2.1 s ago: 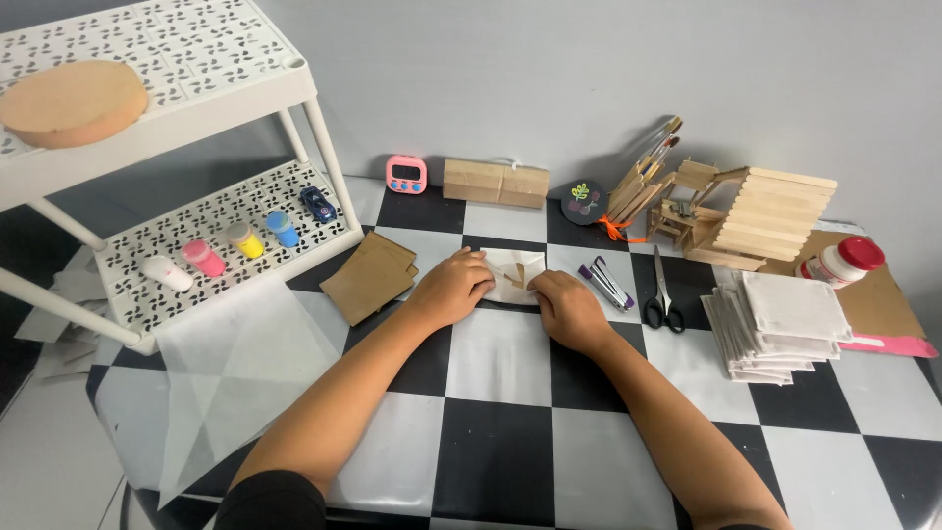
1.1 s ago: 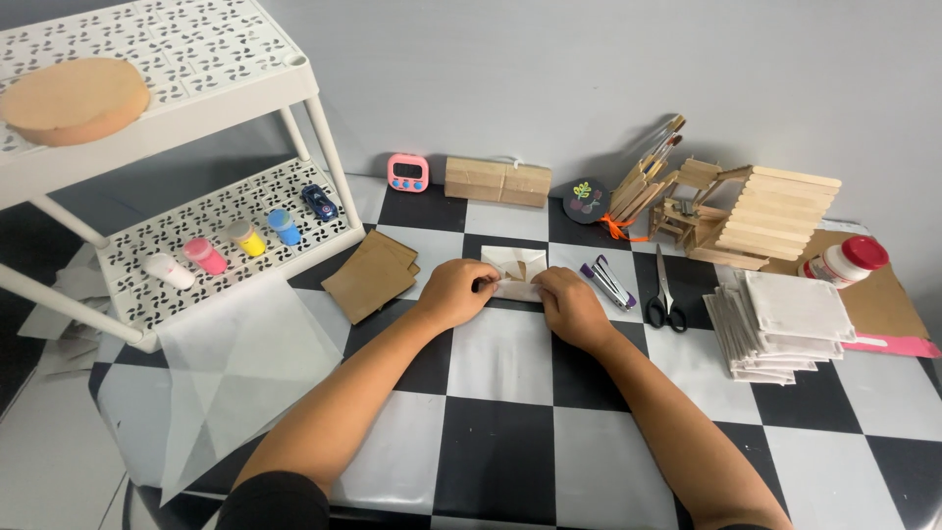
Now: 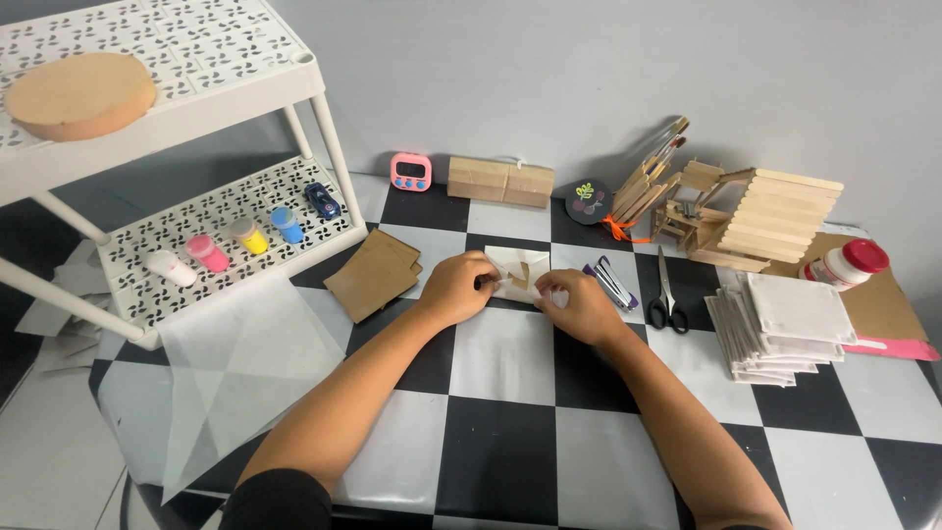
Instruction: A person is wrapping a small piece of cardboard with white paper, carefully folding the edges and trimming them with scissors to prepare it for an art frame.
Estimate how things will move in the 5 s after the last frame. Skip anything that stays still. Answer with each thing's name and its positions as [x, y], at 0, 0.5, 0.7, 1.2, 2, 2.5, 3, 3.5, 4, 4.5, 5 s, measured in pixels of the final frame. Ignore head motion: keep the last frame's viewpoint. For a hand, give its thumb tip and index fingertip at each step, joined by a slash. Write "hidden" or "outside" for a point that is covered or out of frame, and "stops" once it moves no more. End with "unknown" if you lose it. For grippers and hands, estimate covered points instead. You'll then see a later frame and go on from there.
white paper-wrapped cardboard square: [517, 274] [517, 274] [516, 273] [514, 272] [510, 255] [506, 250] [507, 249] [511, 257] [513, 263] [514, 264] [530, 258]
purple and silver stapler: [612, 284] [612, 284] [612, 284] [612, 284] [612, 284] [595, 272] [553, 274] [552, 278] [551, 278] [552, 279] [532, 301]
left hand: [494, 285]/[499, 282] [493, 285]/[501, 280] [494, 286]/[504, 280] [493, 289]/[475, 251] [506, 271]/[488, 236] [503, 266]/[490, 248] [505, 267]/[494, 248] [507, 277]/[498, 255] [511, 284]/[501, 257] [508, 286]/[502, 266] [534, 285]/[522, 273]
right hand: [541, 301]/[538, 288] [542, 288]/[540, 283] [541, 287]/[538, 284] [537, 287]/[549, 269] [563, 264]/[566, 252] [575, 278]/[597, 266] [541, 276]/[539, 267] [544, 275]/[537, 265] [545, 273]/[537, 275] [541, 276]/[536, 278] [511, 300]/[520, 309]

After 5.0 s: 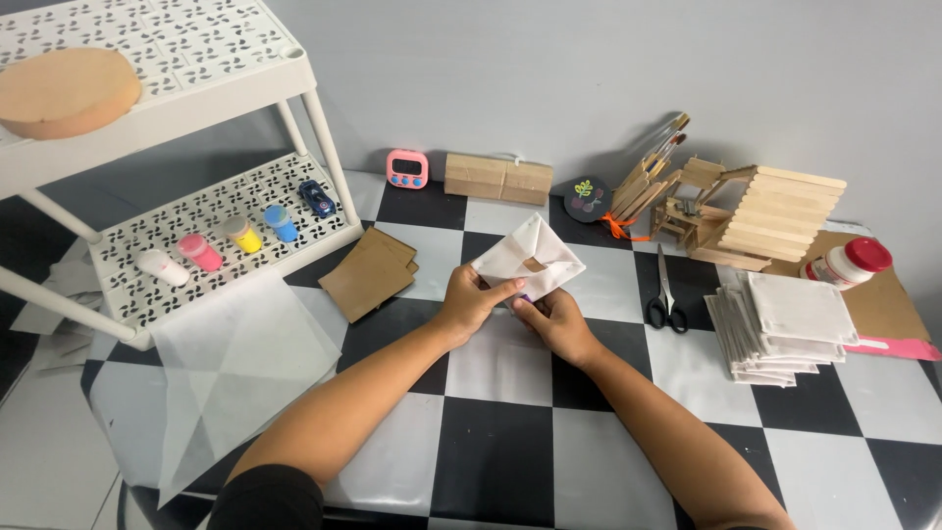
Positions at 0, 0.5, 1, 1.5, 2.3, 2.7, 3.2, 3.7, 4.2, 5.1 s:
white paper-wrapped cardboard square: [528, 258] [529, 258] [521, 245] [512, 260] [515, 304] [520, 268] [521, 271] [511, 280] [524, 261] [516, 277]
purple and silver stapler: [530, 300] [531, 302] [539, 291] [582, 265] [592, 272] stops
left hand: [532, 284]/[520, 273] [533, 283]/[521, 270] [514, 267]/[509, 279] [494, 279]/[492, 240] [511, 285]/[504, 244] [505, 273]/[502, 255] [508, 279]/[500, 243] [507, 270]/[504, 260] [516, 289]/[500, 234] [501, 261]/[498, 251]
right hand: [509, 300]/[518, 309] [513, 303]/[522, 316] [522, 301]/[536, 275] [583, 258]/[575, 245] [540, 293]/[538, 289] [531, 297]/[533, 273] [538, 277]/[540, 265] [520, 301]/[524, 295] [532, 288]/[527, 281] [525, 284]/[521, 286]

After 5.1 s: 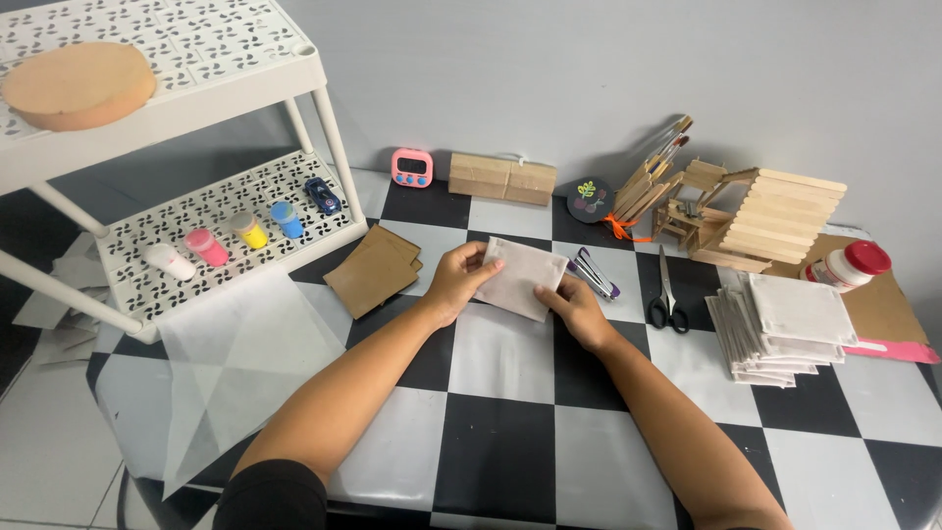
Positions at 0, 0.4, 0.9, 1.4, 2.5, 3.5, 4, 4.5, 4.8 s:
white paper-wrapped cardboard square: [520, 278] [531, 282] [539, 278] [537, 277] [831, 307] [803, 302] [792, 304] [804, 301] [823, 303]
left hand: [506, 262]/[502, 252] [511, 265]/[512, 220] [536, 302]/[537, 248] [533, 308]/[522, 238] [804, 305]/[803, 281] [773, 323]/[770, 285] [768, 335]/[757, 283] [774, 340]/[765, 280] [753, 297]/[753, 242]
right hand: [529, 285]/[525, 287] [536, 273]/[533, 283] [555, 269]/[541, 273] [561, 267]/[565, 243] [853, 308]/[856, 281] [800, 301]/[803, 258] [789, 322]/[774, 272] [819, 321]/[792, 274] [878, 319]/[835, 260]

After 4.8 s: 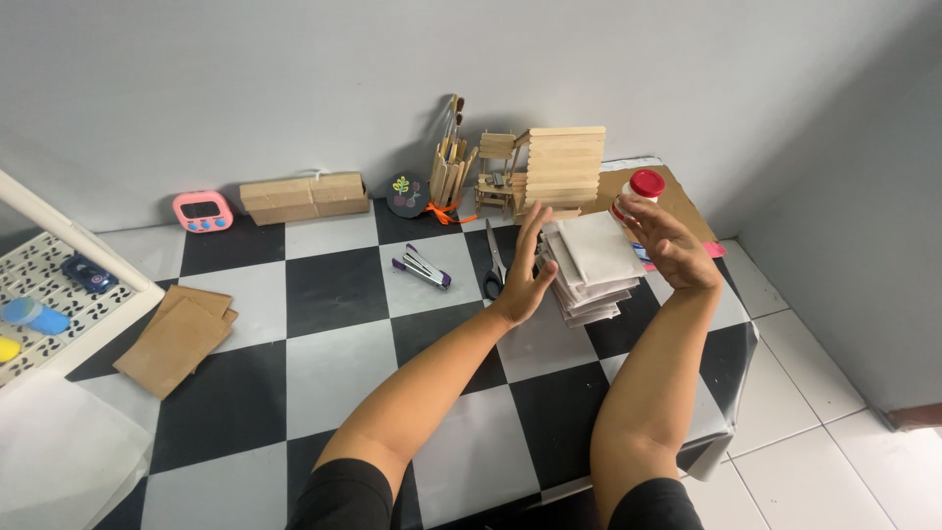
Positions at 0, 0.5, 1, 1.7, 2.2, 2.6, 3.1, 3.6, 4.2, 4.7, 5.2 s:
brown cardboard square: [172, 346] [172, 346] [212, 301] [307, 281] [341, 241] [325, 260] [328, 262] [317, 263] [315, 254] [321, 262] [315, 276]
left hand: [555, 262]/[550, 207] [485, 220]/[483, 173] [319, 274]/[280, 214] [318, 316]/[318, 240] [290, 281]/[258, 244] [295, 280]/[283, 254] [288, 276]/[286, 252] [271, 269]/[262, 249] [287, 271]/[284, 266] [291, 287]/[297, 290] [262, 287]/[256, 256]
right hand: [660, 249]/[624, 203] [630, 257]/[598, 189] [377, 318]/[360, 299] [364, 269]/[359, 248] [376, 259]/[375, 249] [373, 262]/[379, 225] [377, 262]/[377, 227] [377, 251]/[365, 236] [386, 245]/[376, 236] [378, 263]/[366, 251] [361, 261]/[354, 251]

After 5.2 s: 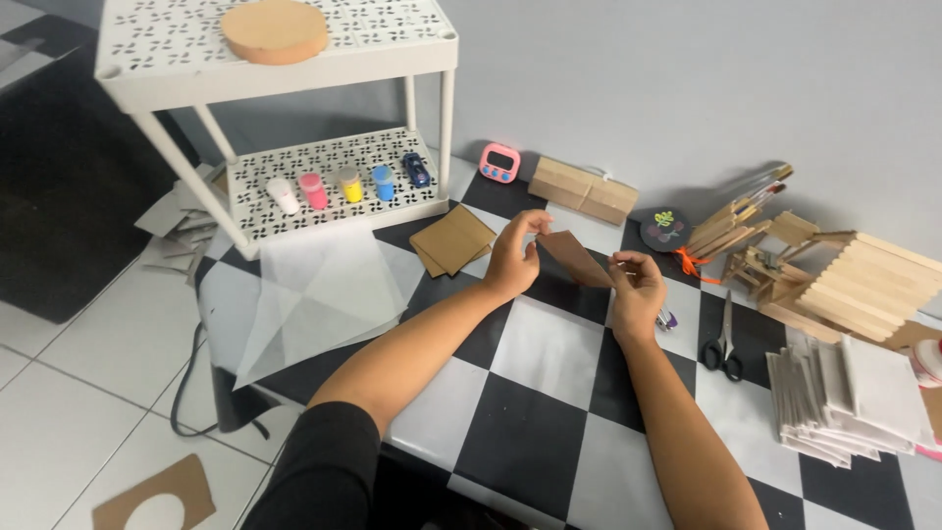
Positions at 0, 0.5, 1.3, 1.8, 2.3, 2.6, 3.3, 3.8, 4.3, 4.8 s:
brown cardboard square: [574, 259] [513, 303] [529, 305] [529, 305] [529, 305] [537, 307] [576, 283] [575, 288] [620, 258] [567, 280]
thin white paper sheet: [333, 283] [333, 283] [344, 300] [483, 320] [535, 253] [530, 232] [542, 253] [546, 253] [552, 266] [557, 280]
left hand: [530, 245]/[550, 220] [458, 247]/[468, 246] [292, 239]/[295, 238] [350, 256]/[360, 249] [525, 227]/[521, 237] [522, 218]/[517, 212] [533, 242]/[527, 232] [544, 269]/[541, 240] [544, 275]/[543, 251] [559, 287]/[555, 266]
right hand: [611, 267]/[615, 256] [539, 298]/[520, 300] [400, 335]/[395, 339] [558, 323]/[556, 322] [584, 333]/[585, 330] [551, 330]/[580, 282] [606, 311]/[593, 309] [626, 305]/[615, 311] [625, 302]/[638, 301] [586, 318]/[593, 311]

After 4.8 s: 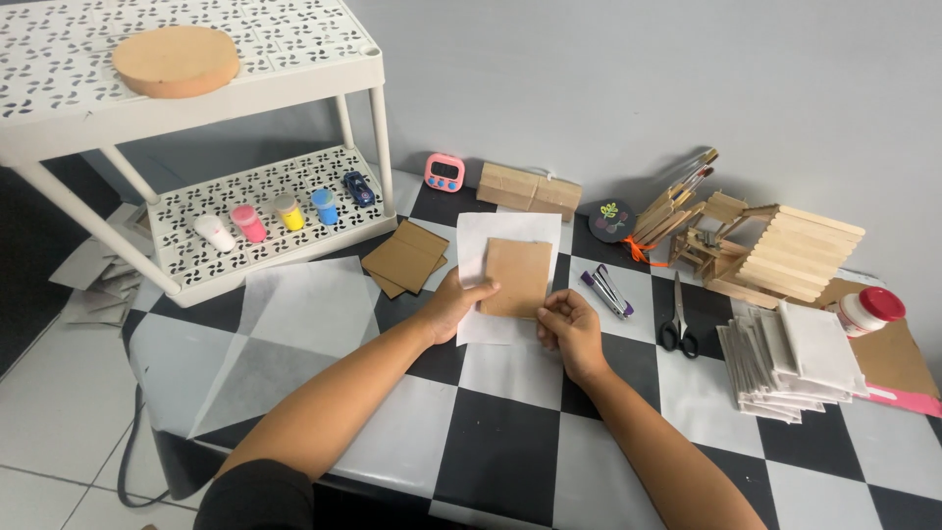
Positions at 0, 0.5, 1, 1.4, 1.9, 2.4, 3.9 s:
brown cardboard square: [515, 278] [509, 279] [508, 282] [514, 289] [516, 290] [517, 291] [508, 302]
thin white paper sheet: [508, 278] [510, 279] [511, 281] [517, 289] [517, 291] [519, 293] [508, 304]
black-handled scissors: [679, 321] [679, 321] [679, 321] [679, 321] [679, 321] [678, 306] [620, 324]
right hand: [538, 313]/[544, 305] [535, 311]/[539, 305] [556, 293]/[562, 275] [537, 300]/[543, 286] [543, 297]/[545, 290] [674, 325]/[686, 324] [624, 343]/[608, 321]

